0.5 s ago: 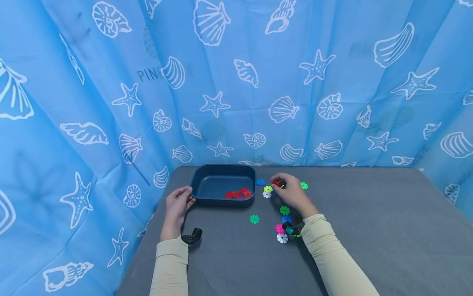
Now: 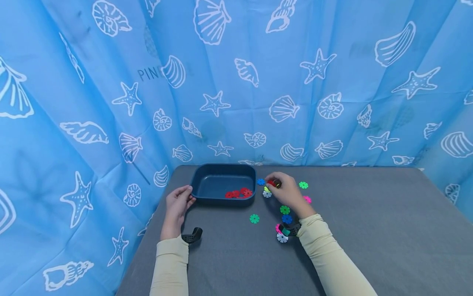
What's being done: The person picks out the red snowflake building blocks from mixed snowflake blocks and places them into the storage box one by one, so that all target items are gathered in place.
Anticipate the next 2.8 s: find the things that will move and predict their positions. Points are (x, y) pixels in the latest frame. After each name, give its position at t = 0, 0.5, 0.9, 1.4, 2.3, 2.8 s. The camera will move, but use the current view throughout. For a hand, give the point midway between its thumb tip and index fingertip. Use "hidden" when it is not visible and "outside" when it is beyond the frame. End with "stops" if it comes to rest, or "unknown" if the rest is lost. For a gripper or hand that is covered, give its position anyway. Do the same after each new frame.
red snowflake block: (272, 183) (267, 182) (263, 183) (259, 184) (255, 186) (253, 187)
right hand: (270, 183) (265, 184) (261, 183) (257, 184) (253, 186) (251, 187)

